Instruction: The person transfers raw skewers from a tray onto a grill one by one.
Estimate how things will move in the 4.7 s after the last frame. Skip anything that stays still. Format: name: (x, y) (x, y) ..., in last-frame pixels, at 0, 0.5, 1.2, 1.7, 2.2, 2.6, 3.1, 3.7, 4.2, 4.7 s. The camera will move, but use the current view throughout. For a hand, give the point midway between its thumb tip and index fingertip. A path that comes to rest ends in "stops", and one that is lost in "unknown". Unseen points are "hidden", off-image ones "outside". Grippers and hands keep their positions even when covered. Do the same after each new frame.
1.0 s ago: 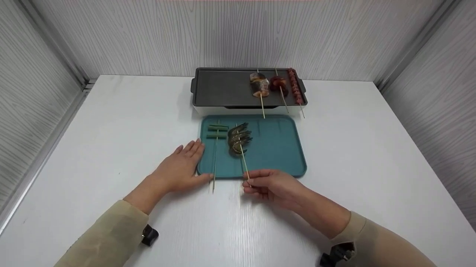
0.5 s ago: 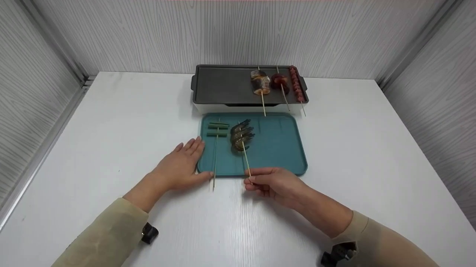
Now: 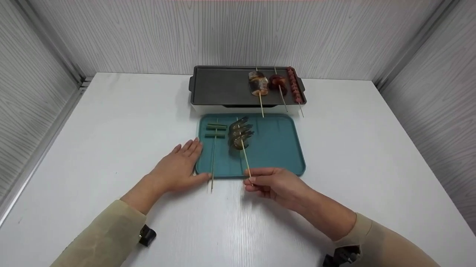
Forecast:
shrimp skewer: (241, 135) (240, 130) (245, 102) (245, 88) (245, 82) (239, 80) (232, 83) stops
right hand: (245, 173) (245, 171) (247, 146) (244, 126) (241, 114) (236, 110) (229, 109) (230, 112) (252, 126) (282, 143)

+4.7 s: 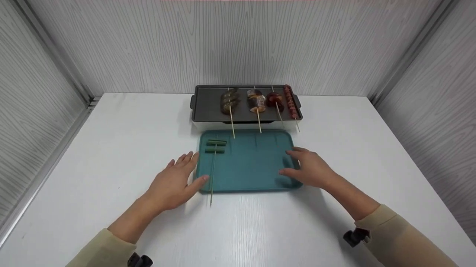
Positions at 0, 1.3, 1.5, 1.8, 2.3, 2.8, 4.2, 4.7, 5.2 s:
green vegetable skewer: (216, 148) (216, 148) (216, 148) (216, 148) (215, 147) (215, 138) (205, 96) stops
left hand: (198, 163) (204, 183) (206, 184) (210, 183) (211, 182) (208, 182) (202, 136) (203, 127) (204, 125)
right hand: (280, 158) (283, 167) stops

